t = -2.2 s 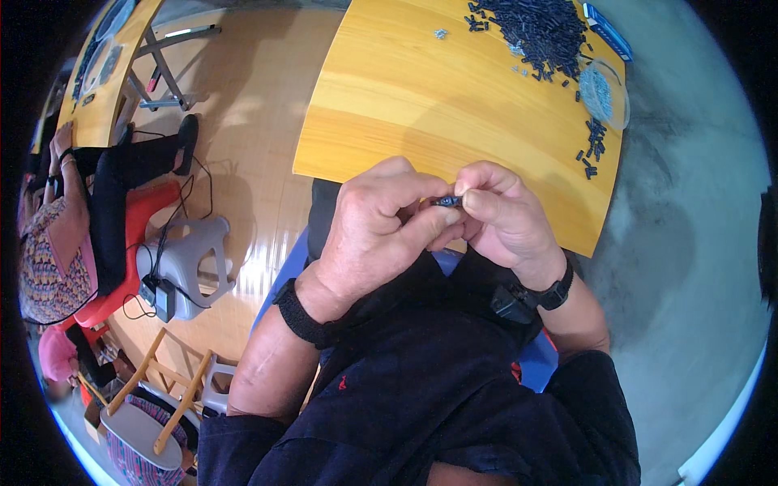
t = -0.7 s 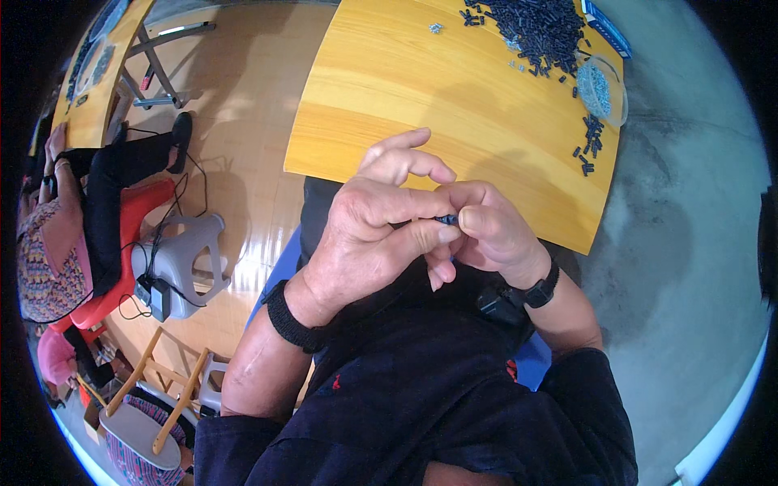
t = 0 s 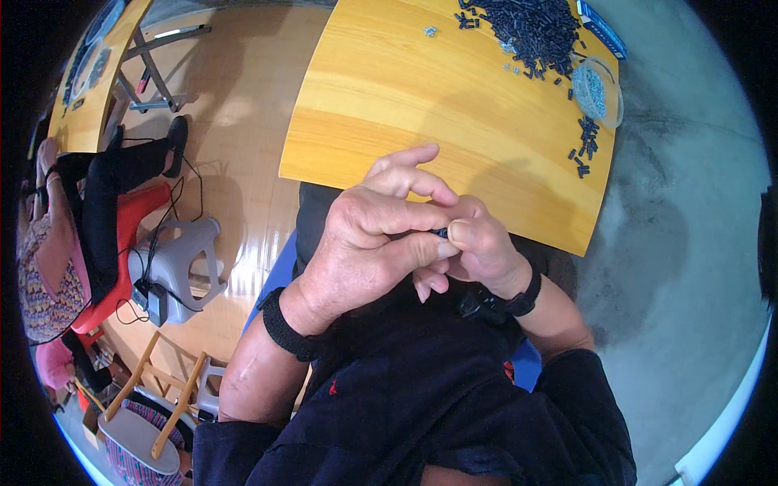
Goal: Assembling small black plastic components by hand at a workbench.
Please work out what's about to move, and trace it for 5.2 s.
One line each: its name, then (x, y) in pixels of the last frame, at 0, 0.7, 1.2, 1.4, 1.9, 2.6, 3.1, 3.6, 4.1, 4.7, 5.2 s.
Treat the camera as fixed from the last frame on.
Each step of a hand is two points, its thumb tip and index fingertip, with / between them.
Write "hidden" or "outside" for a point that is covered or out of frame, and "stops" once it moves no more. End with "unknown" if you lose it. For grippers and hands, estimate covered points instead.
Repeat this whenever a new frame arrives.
small black plastic connector: (441, 232) (437, 223) (431, 217) (429, 210) (427, 212) (425, 210) (432, 211) (436, 210) (496, 163) (531, 145) (554, 134)
left hand: (446, 252)/(457, 231) (436, 233)/(452, 216) (435, 227)/(443, 217) (434, 222)/(439, 212) (428, 222)/(443, 205) (427, 227)/(446, 212) (430, 218)/(432, 205) (435, 216)/(436, 209) (406, 218)/(402, 182) (397, 228)/(395, 201) (395, 227)/(390, 201)
right hand: (442, 228)/(435, 256) (445, 209)/(397, 234) (439, 206)/(421, 244) (442, 195)/(428, 238) (436, 198)/(408, 232) (428, 203)/(415, 244) (446, 189)/(415, 234) (451, 180)/(418, 235) (485, 166)/(493, 169) (537, 136)/(547, 137) (557, 92)/(561, 93)

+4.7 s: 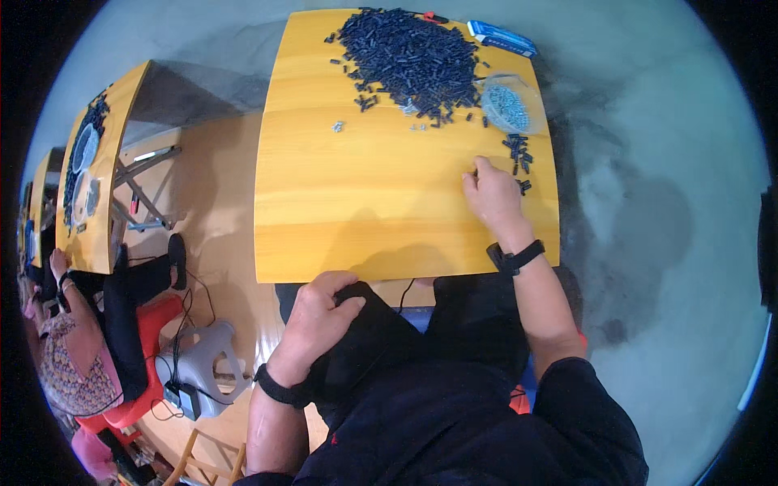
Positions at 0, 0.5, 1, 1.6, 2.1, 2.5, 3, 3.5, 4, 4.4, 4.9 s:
small black plastic connector: (453, 190) (475, 169) stops
small black plastic sleeve: (469, 117) (469, 117) (432, 155) (356, 236) (334, 256) (324, 268) (338, 266) (345, 268) stops
tiny light blue insert: (413, 128) (413, 128) (413, 128) (413, 128) (413, 128) (413, 128) (410, 139) (405, 154) (400, 172) (387, 207) (383, 209)
left hand: (358, 301)/(353, 280) (356, 301)/(349, 281) (355, 297)/(349, 278) (341, 267)/(339, 246) (342, 262)/(345, 250) (333, 271)/(336, 263) (341, 276)/(347, 266) (348, 277)/(357, 267) (347, 278)/(351, 267) stops
right hand: (469, 175)/(479, 171) (472, 125)/(478, 124) (468, 124)/(472, 128) (362, 243)/(360, 235) (347, 265)/(352, 260) (337, 273)/(349, 272) (421, 128)/(419, 128) (418, 132)/(421, 129) (413, 166)/(403, 167) (401, 198)/(387, 197) (398, 204)/(383, 201)

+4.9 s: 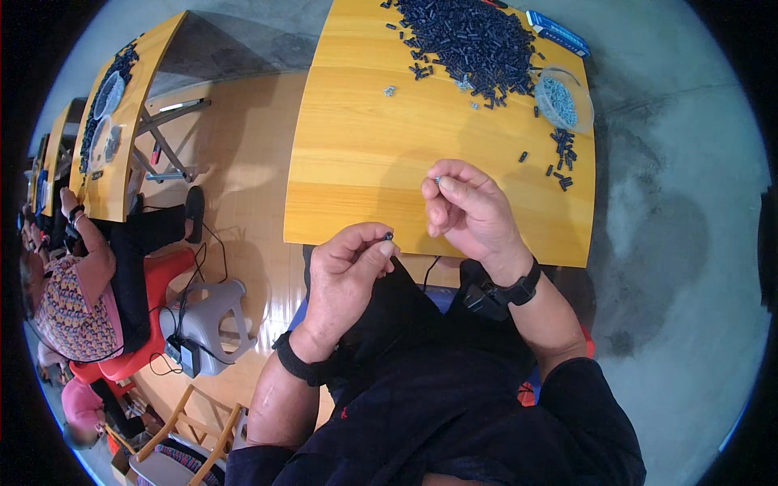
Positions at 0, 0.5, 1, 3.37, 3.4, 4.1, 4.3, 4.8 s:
small black plastic sleeve: (388, 237) (387, 237) (386, 236) (394, 245) (395, 244) (396, 246) (392, 253) (398, 243)
tiny light blue insert: (436, 180) (438, 173) (438, 176) (395, 246) (396, 245) stops
right hand: (451, 178)/(436, 172) (453, 174)/(441, 164) (452, 173)/(438, 167) (406, 248)/(398, 238) (406, 248)/(399, 237) (407, 249)/(404, 243) (404, 255)/(398, 248) (409, 247)/(406, 244)

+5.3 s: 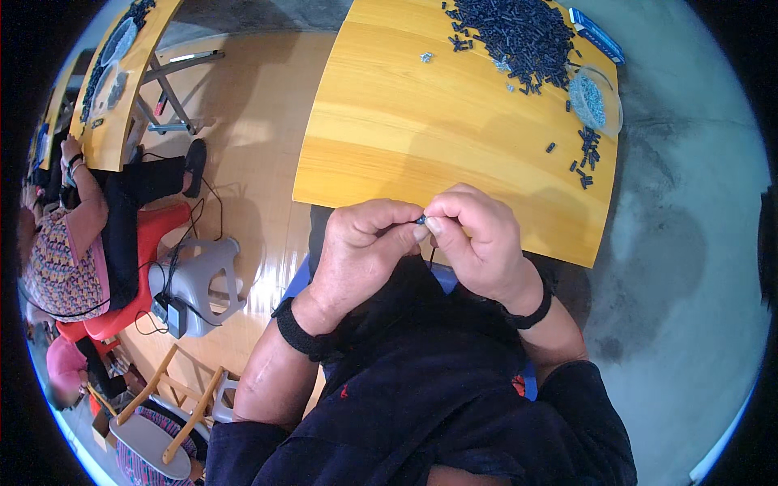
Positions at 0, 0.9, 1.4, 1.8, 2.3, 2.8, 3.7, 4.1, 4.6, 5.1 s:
small black plastic plug: hidden hidden hidden hidden (454, 203) (442, 214) (436, 214) stops
left hand: (422, 228)/(426, 222) (408, 231)/(413, 221) (409, 229)/(414, 217) (416, 219)/(417, 205) (419, 224)/(419, 208) (426, 229)/(426, 214) stops
right hand: (433, 221)/(434, 218) (460, 186)/(460, 175) (522, 96)/(520, 90) (535, 100)/(534, 99) (465, 196)/(453, 194) (451, 208)/(441, 206) (445, 209)/(440, 209) (443, 209)/(440, 211) (441, 212)/(440, 216) (444, 205)/(434, 214)

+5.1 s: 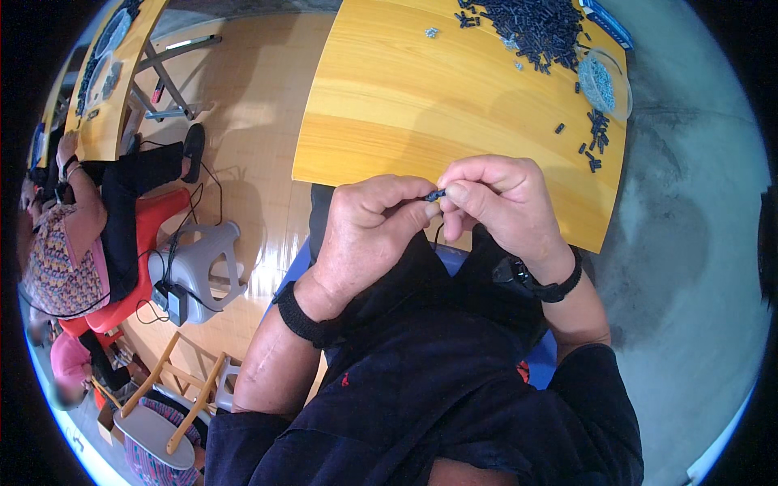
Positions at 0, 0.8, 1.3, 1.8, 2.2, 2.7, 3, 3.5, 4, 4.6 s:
left hand: (433, 207)/(431, 196) (428, 209)/(429, 198) (433, 208)/(431, 195) (426, 205)/(427, 194) (427, 206)/(428, 196) (432, 210)/(436, 198) (437, 212)/(440, 200) (430, 214)/(439, 201) (427, 222)/(435, 215) (430, 228)/(433, 221)
right hand: (451, 183)/(441, 193) (445, 180)/(438, 196) (445, 179)/(435, 188) (445, 175)/(434, 185) (447, 176)/(435, 198) (458, 172)/(430, 216) (454, 177)/(425, 229) (438, 188)/(416, 227) (430, 196)/(420, 239) (436, 203)/(430, 251)

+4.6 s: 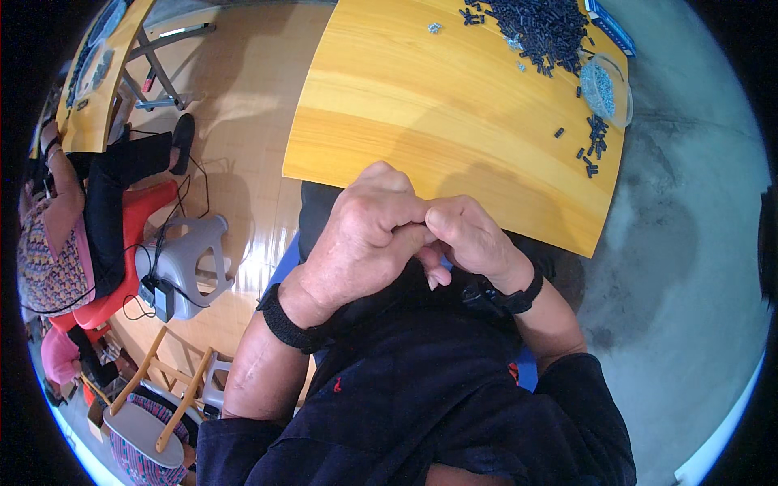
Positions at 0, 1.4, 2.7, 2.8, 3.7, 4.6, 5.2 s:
small black plastic sleeve: hidden (427, 214) (428, 209) (427, 208) (409, 211) hidden hidden
left hand: (425, 232)/(428, 225) (429, 228)/(429, 213) (430, 216)/(431, 201) (431, 216)/(432, 201) (414, 216)/(417, 201) (408, 225)/(402, 196) (407, 224)/(402, 196)
right hand: (432, 207)/(424, 255) (449, 179)/(410, 235) (461, 181)/(411, 225) (460, 181)/(409, 223) (435, 192)/(405, 223) (565, 122)/(569, 126) (536, 72)/(533, 67)

